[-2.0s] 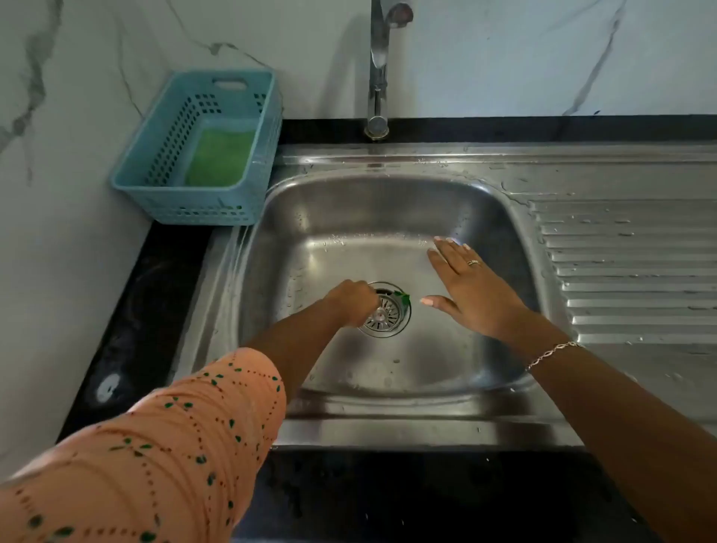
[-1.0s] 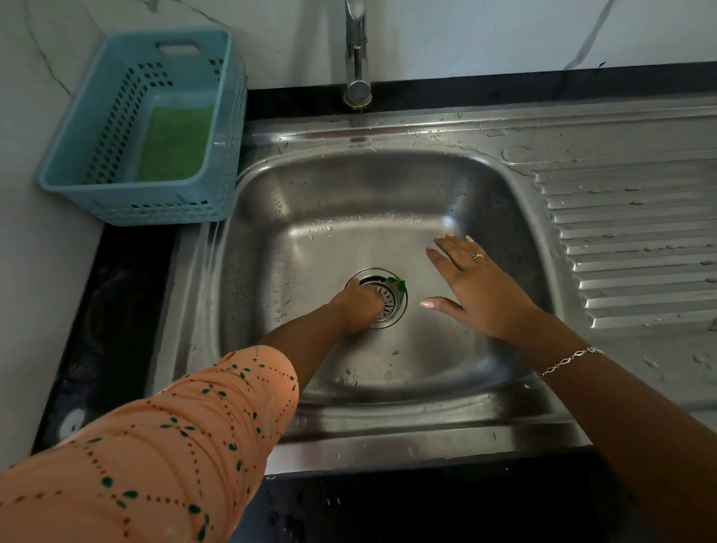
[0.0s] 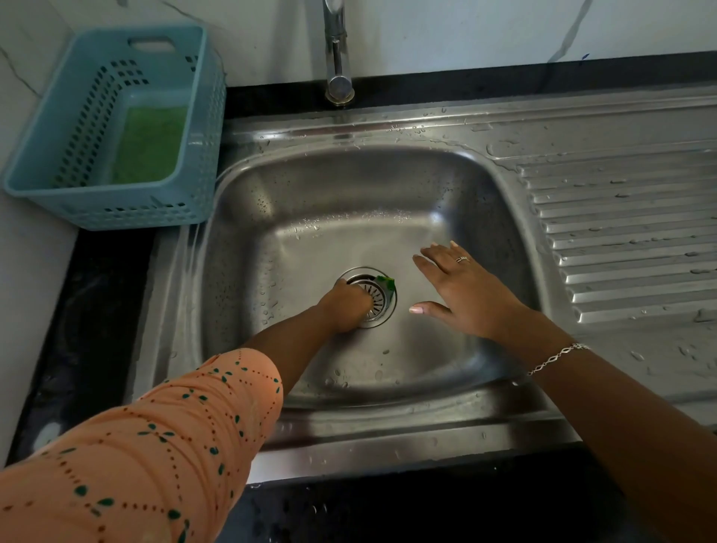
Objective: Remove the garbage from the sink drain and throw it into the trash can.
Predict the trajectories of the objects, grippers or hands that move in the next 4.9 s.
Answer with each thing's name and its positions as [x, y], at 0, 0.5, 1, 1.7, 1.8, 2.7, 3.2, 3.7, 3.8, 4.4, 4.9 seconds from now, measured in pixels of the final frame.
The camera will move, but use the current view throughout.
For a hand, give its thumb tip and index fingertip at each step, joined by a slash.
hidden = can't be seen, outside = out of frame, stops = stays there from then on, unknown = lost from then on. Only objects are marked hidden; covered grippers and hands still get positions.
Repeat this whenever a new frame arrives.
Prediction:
round slotted steel drain cover: [366, 299] [365, 300] [365, 289] [406, 266] [438, 254] [596, 230] stops
left hand: [361, 306]/[363, 301] [363, 310]/[364, 302] [355, 289]/[350, 286] [377, 255]/[385, 259] [402, 249]/[408, 252] [549, 232]/[555, 237] [546, 239]/[539, 241] [391, 278]/[390, 274] [370, 286]/[371, 282] [341, 295]/[347, 286] [345, 291]/[353, 283]
right hand: [410, 305]/[414, 252] [400, 310]/[402, 260] [402, 303]/[397, 262] [424, 274]/[421, 216] [444, 271]/[438, 209] [589, 260]/[603, 170] [571, 252]/[585, 172] [481, 273]/[479, 200] [462, 278]/[458, 209] [421, 292]/[419, 234] [421, 296]/[421, 238]

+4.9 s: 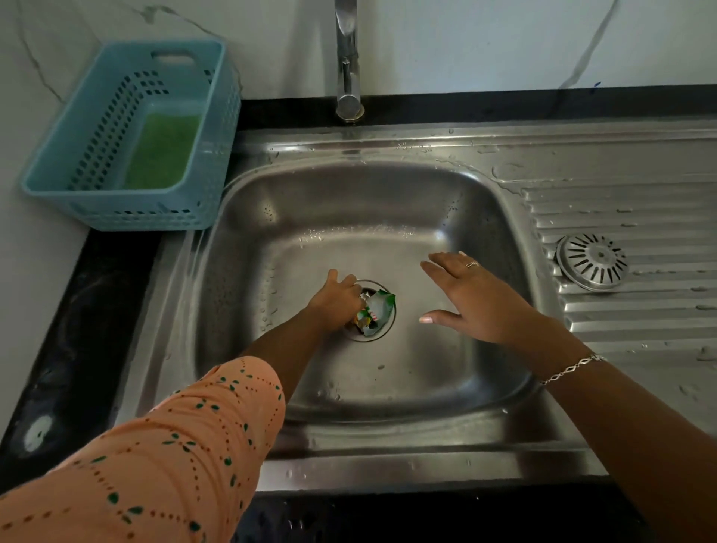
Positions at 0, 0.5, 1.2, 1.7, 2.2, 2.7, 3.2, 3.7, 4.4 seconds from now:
green and silver wrapper: [379, 307] [383, 305] [383, 303] [378, 303] [364, 294] [365, 291] [359, 294] [295, 393] outside
left hand: [345, 303]/[353, 295] [368, 313]/[361, 305] [369, 320]/[366, 309] [360, 310]/[357, 307] [349, 291]/[348, 291] [353, 290]/[353, 287] [341, 297]/[337, 293] [263, 418]/[262, 409] outside
right hand: [417, 314]/[420, 256] [423, 321]/[427, 260] [435, 325]/[437, 265] [430, 326]/[431, 264] [424, 320]/[426, 257] [417, 317]/[421, 251] [393, 311]/[395, 237] [340, 375]/[326, 287] outside

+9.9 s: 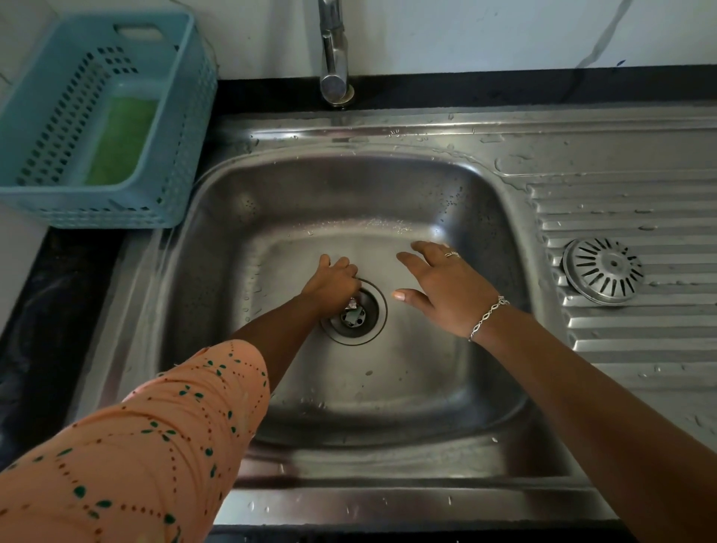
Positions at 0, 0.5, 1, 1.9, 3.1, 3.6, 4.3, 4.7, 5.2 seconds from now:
crumpled red, white and green wrapper scraps: [353, 310] [354, 317] [352, 319] [352, 318] [354, 315] [353, 303] [357, 278] [327, 299] [156, 460]
left hand: [349, 293]/[349, 285] [352, 309]/[352, 303] [353, 303]/[367, 295] [346, 306]/[354, 299] [338, 309]/[343, 297] [332, 295]/[334, 291] [335, 279]/[332, 271] [307, 309]/[302, 297] [150, 469]/[136, 455]
right hand: [394, 291]/[399, 250] [391, 295]/[395, 252] [395, 296]/[401, 254] [389, 296]/[395, 254] [403, 295]/[409, 253] [400, 292]/[404, 248] [390, 290]/[391, 217] [360, 320]/[360, 220] [169, 511]/[132, 373]

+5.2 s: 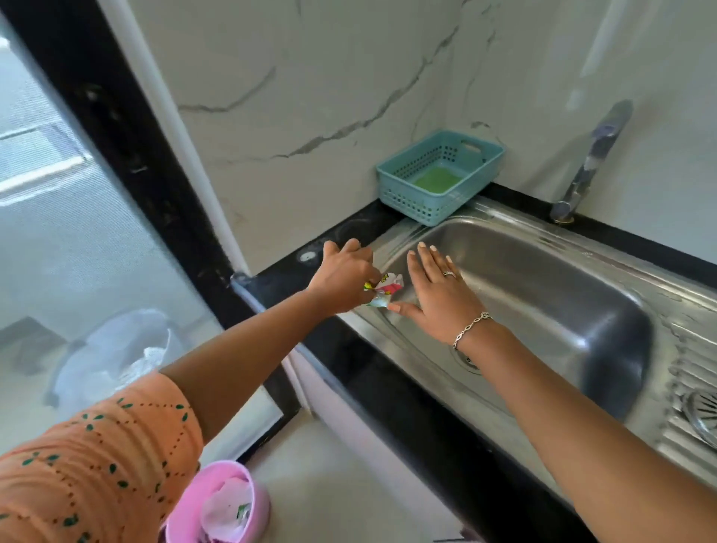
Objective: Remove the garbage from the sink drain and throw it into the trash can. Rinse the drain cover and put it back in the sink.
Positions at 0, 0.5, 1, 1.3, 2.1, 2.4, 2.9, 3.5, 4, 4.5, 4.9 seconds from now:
crumpled red, white and green wrapper scraps: [385, 288] [226, 335] [141, 439] [162, 489] [222, 516] [220, 520] [220, 520] [220, 520] [220, 520] hidden hidden
left hand: [376, 293]/[372, 286] [209, 348]/[211, 334] [119, 448]/[126, 438] [143, 492]/[147, 489] [205, 510]/[208, 503] [197, 509]/[200, 497] [183, 514]/[191, 496] [144, 447]/[129, 406] [129, 360]/[101, 308] [271, 325]/[254, 267] [424, 309]/[417, 255]
right hand: [388, 300]/[411, 248] [219, 350]/[245, 289] [149, 433]/[174, 376] [176, 463]/[194, 411] [227, 479]/[234, 441] [222, 477]/[229, 439] [207, 467]/[216, 427] [161, 429]/[171, 378] [143, 341]/[165, 281] [290, 323]/[324, 270] [451, 312]/[491, 271]

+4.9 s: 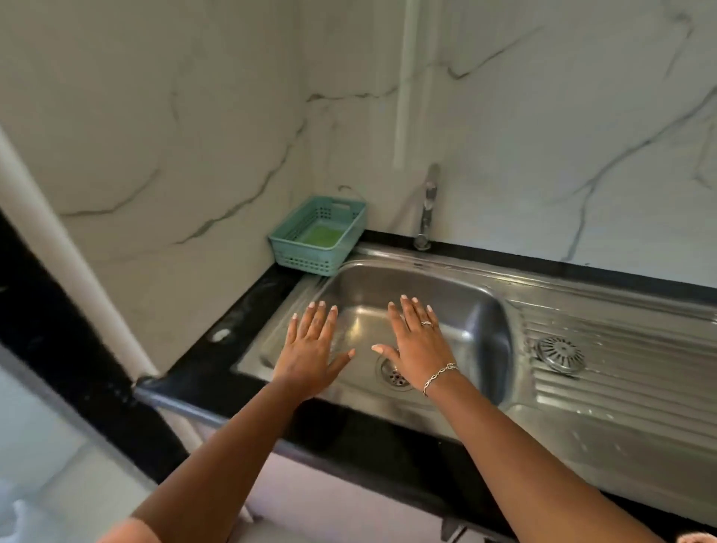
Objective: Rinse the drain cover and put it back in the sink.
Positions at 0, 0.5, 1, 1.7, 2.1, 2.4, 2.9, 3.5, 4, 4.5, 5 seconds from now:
round slotted steel drain cover: [560, 355] [560, 355] [560, 355] [554, 354] [551, 354] [560, 352] [508, 314] [405, 292] [392, 296] stops
left hand: [355, 343]/[334, 300] [411, 321]/[402, 287] [418, 306]/[414, 288] [422, 308]/[419, 295] [431, 306]/[427, 293] [441, 309]/[435, 298] [451, 314]/[453, 299] [399, 293]/[397, 292] [389, 294]/[386, 291] [381, 300]/[378, 298] [386, 300]/[383, 297]
right hand: [376, 339]/[395, 297] [438, 313]/[447, 286] [500, 331]/[499, 315] [552, 373]/[549, 333] [547, 369]/[548, 328] [547, 354]/[556, 327] [510, 309]/[505, 285] [423, 256]/[425, 250] [424, 223]/[424, 222] [429, 224]/[427, 224] [424, 224]/[417, 226]

